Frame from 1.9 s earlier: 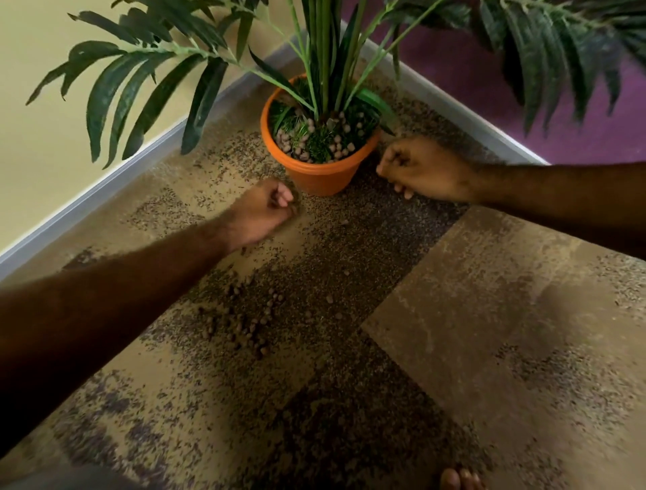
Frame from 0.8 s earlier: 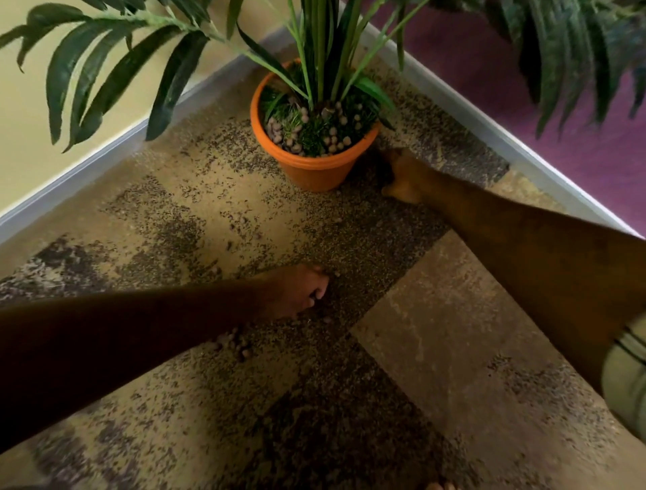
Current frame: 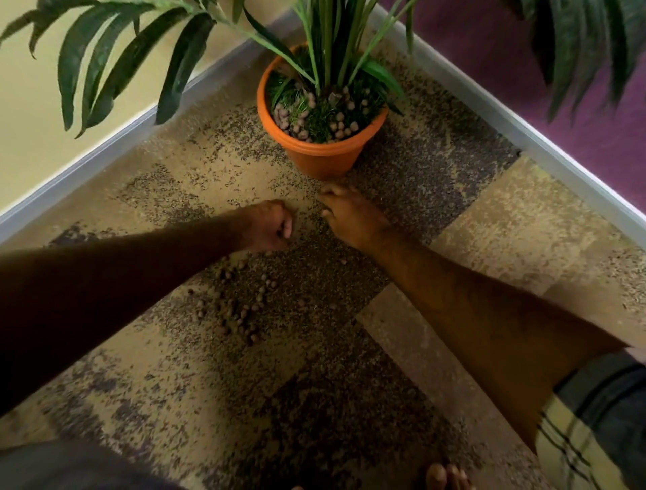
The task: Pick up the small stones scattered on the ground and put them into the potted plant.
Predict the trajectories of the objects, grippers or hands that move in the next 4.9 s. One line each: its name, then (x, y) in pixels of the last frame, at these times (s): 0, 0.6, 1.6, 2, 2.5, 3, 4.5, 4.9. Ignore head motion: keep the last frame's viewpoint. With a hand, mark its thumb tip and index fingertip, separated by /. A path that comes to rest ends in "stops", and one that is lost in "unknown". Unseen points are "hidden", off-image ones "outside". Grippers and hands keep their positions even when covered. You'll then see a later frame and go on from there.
left hand: (283, 247)/(284, 240) (245, 246)/(251, 240) (269, 286)/(276, 280) (261, 234)/(264, 227) (287, 101)/(288, 91) (241, 122)/(251, 112) (231, 290)/(235, 281) (228, 273)/(235, 267)
right hand: (328, 211)/(317, 195) (331, 208)/(312, 196) (326, 236)/(324, 226) (301, 164)/(300, 148) (301, 111)/(294, 81) (326, 125)/(322, 98) (305, 305)/(295, 303) (311, 266)/(311, 263)

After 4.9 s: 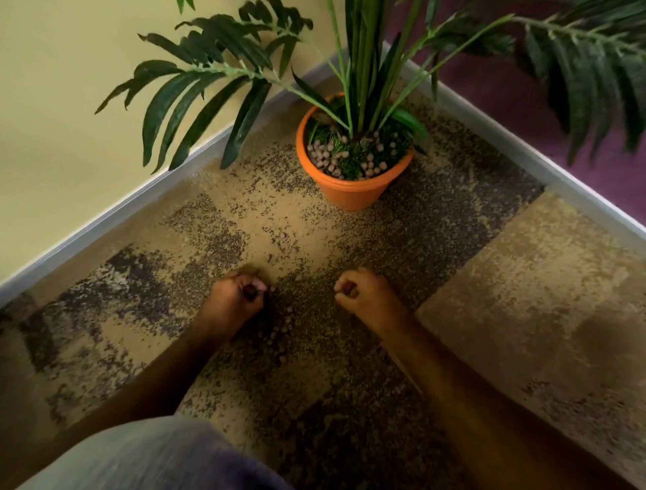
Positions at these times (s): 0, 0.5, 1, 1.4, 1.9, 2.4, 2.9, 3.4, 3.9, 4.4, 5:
left hand: (261, 295)/(268, 290) (321, 146)/(326, 125) (265, 180)/(272, 167) (230, 247)/(233, 235) (233, 321)/(229, 310) (232, 346)/(236, 337) (233, 340)/(237, 333) (238, 327)/(229, 329) (277, 246)/(276, 251) (322, 133)/(318, 135) (255, 220)/(256, 213)
right hand: (338, 292)/(338, 289) (333, 154)/(337, 139) (356, 195)/(356, 177) (364, 284)/(363, 272) (270, 350)/(268, 317) (280, 344)/(271, 341) (301, 341)/(293, 337) (318, 311)/(319, 303) (319, 231)/(324, 223) (336, 150)/(334, 125) (315, 248)/(311, 237)

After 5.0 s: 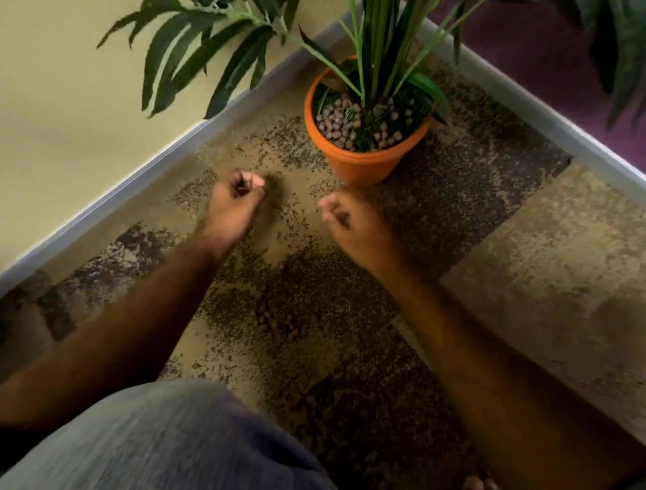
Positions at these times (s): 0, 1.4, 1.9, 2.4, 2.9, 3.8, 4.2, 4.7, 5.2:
handful of small brown stones: hidden (293, 254) (283, 247) (285, 146) (323, 107) hidden hidden hidden hidden
left hand: (261, 195)/(263, 188) (287, 240)/(314, 243) (285, 229)/(303, 232) (290, 128)/(305, 121) (324, 100)/(336, 88) (280, 244)/(285, 234) (273, 274)/(265, 276) (267, 300)/(255, 293) (267, 319)/(259, 307)
right hand: (324, 224)/(320, 212) (293, 258)/(284, 248) (363, 235)/(358, 230) (387, 250)/(405, 224) (384, 255)/(411, 224) (397, 311)/(408, 305) (383, 327)/(390, 322) (402, 311)/(408, 308) (360, 291)/(361, 294)

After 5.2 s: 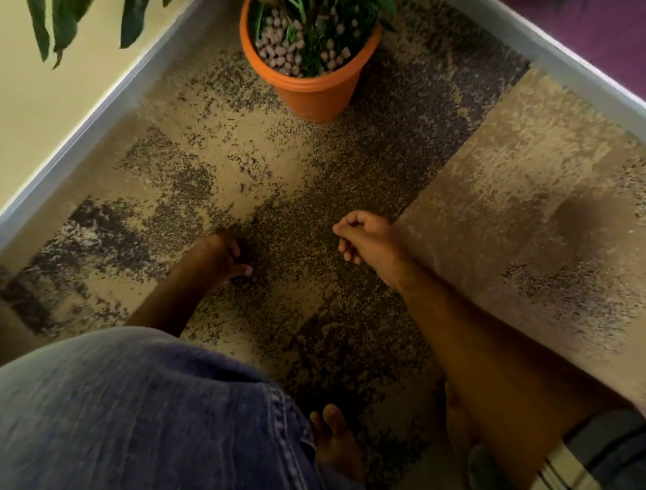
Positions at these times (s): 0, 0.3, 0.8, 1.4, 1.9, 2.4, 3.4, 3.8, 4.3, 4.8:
handful of small brown stones: hidden hidden (293, 250) (296, 162) hidden hidden hidden hidden hidden hidden
left hand: (247, 273)/(237, 263) (244, 268)/(241, 261) (289, 247)/(289, 237) (241, 205)/(226, 180) (247, 217)/(222, 184) (242, 213)/(220, 183) (256, 179)/(261, 168) (250, 195)/(254, 187) (242, 187)/(249, 185) (242, 209)/(248, 201)
right hand: (333, 229)/(334, 232) (310, 244)/(303, 247) (293, 235)/(276, 235) (296, 137)/(273, 140) (258, 39)/(267, 18) (273, 84)/(270, 57) (318, 253)/(312, 247) (326, 283)/(322, 277) (293, 286)/(284, 279) (288, 247)/(284, 238)

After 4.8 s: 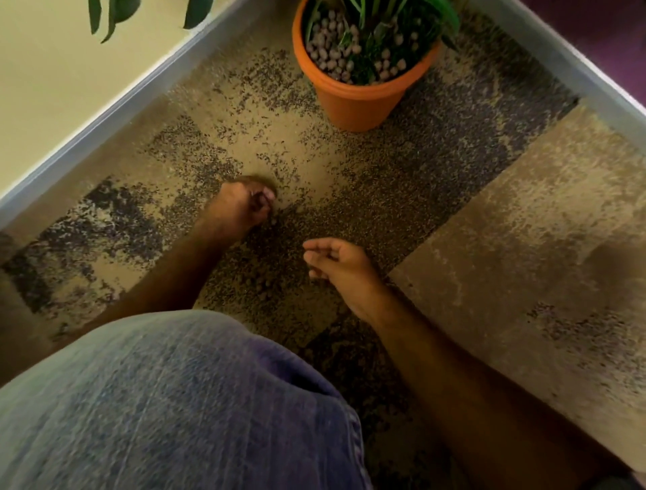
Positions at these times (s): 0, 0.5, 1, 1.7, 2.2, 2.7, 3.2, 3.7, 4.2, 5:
handful of small brown stones: hidden (337, 254) (345, 240) (351, 243) (369, 237) (362, 215) (358, 66) hidden hidden hidden
left hand: (265, 210)/(272, 203) (291, 216)/(296, 209) (301, 215)/(305, 201) (349, 239)/(357, 227) (298, 194)/(309, 178) (361, 215)/(376, 198) (273, 172)/(254, 144) (261, 189)/(248, 162) (233, 243)/(232, 224) (245, 291)/(249, 283)
right hand: (309, 256)/(306, 246) (333, 236)/(316, 238) (351, 220)/(329, 220) (352, 222)/(334, 217) (365, 217)/(359, 223) (364, 195)/(346, 185) (362, 33)/(344, 41) outside/(360, 10) (277, 262)/(277, 242) (269, 298)/(254, 281)

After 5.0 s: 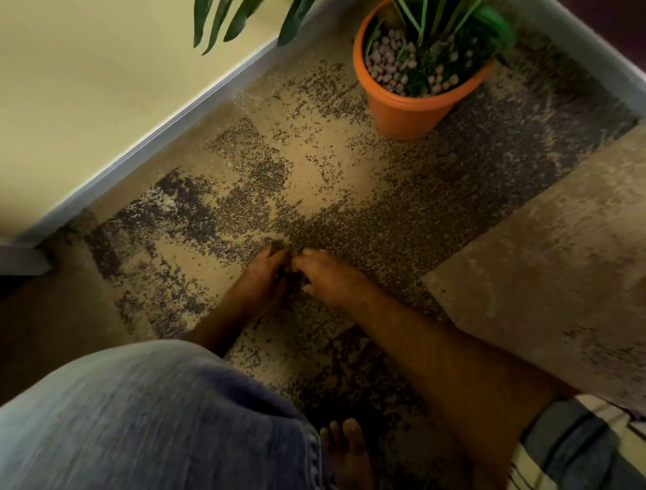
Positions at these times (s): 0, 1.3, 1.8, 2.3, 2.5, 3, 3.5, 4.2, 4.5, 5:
left hand: (284, 279)/(288, 273) (343, 133)/(348, 121) (366, 47)/(371, 34) (348, 53)/(361, 36) (323, 119)/(335, 105) (301, 283)/(288, 268) (293, 303)/(289, 304) (300, 250)/(301, 248) (302, 249)/(303, 249) (340, 175)/(346, 175)
right hand: (305, 288)/(294, 271) (369, 134)/(367, 121) (408, 63)/(407, 47) (410, 61)/(406, 41) (380, 130)/(371, 124) (336, 254)/(328, 237) (340, 251)/(337, 241) (399, 250)/(424, 214) (344, 298)/(350, 253) (353, 268)/(361, 227)

